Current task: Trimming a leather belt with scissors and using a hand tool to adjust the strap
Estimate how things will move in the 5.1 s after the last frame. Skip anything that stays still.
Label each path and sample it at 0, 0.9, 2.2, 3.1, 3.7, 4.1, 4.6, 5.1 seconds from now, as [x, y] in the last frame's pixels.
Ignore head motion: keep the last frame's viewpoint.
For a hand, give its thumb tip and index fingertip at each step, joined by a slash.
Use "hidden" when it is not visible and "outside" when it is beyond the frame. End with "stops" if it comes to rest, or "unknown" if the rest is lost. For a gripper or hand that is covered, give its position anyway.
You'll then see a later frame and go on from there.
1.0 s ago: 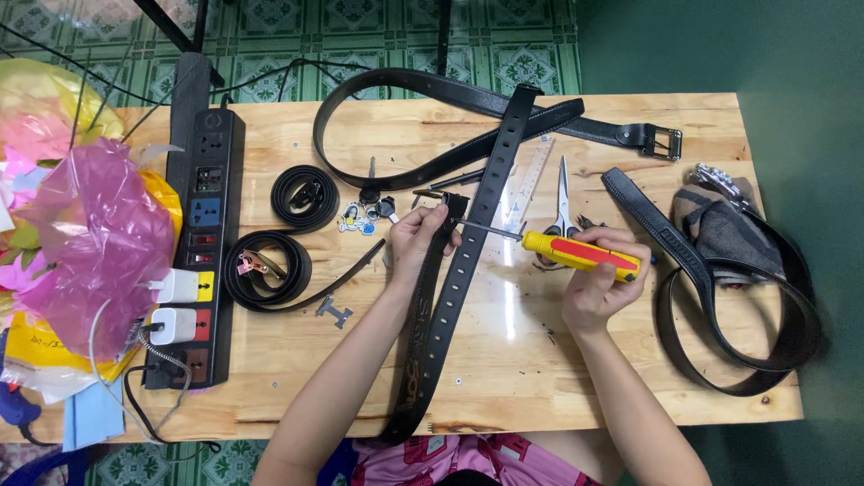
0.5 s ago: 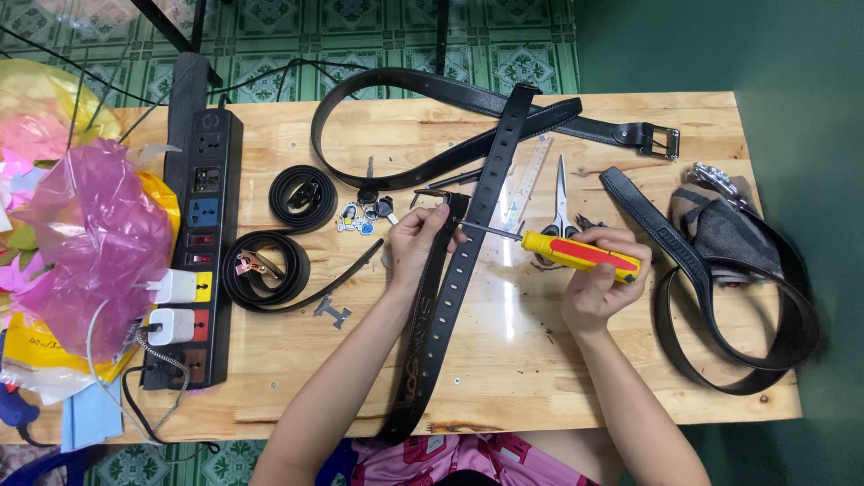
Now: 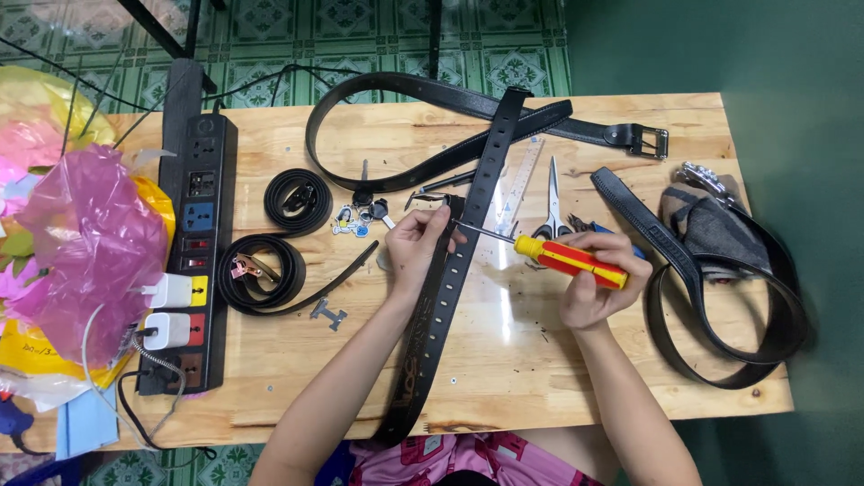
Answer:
yellow and red screwdriver: [551, 255] [556, 248] [555, 244] [557, 240] [564, 241] [569, 281] [559, 267] [551, 257]
left hand: [449, 208]/[445, 231] [453, 209]/[448, 229] [451, 208]/[450, 229] [451, 211]/[448, 231] [456, 212]/[453, 232] [476, 227]/[470, 242] [480, 229]/[480, 238] [484, 235]/[482, 241]
right hand: [591, 270]/[605, 259] [606, 252]/[614, 243] [595, 256]/[607, 225] [583, 249]/[610, 224] [510, 242]/[545, 228] [504, 261]/[527, 259] [510, 255]/[500, 243] [496, 252]/[502, 243]

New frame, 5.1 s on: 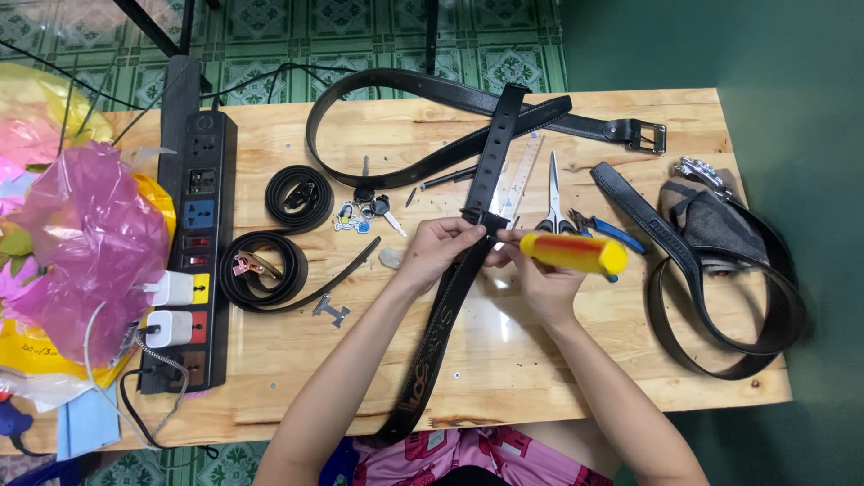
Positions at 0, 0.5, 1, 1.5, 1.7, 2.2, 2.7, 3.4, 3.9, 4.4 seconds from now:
yellow and red screwdriver: [556, 250] [552, 257] [564, 243] [566, 254] [550, 264] [553, 281] [587, 256] [543, 185] stops
right hand: [501, 245]/[507, 236] [506, 248]/[507, 238] [512, 243]/[521, 232] [507, 244]/[518, 240] [505, 249]/[506, 239] [511, 258]/[515, 246] [527, 243]/[512, 235] [530, 237]/[528, 233] [526, 238]/[537, 229] [490, 253]/[502, 237]

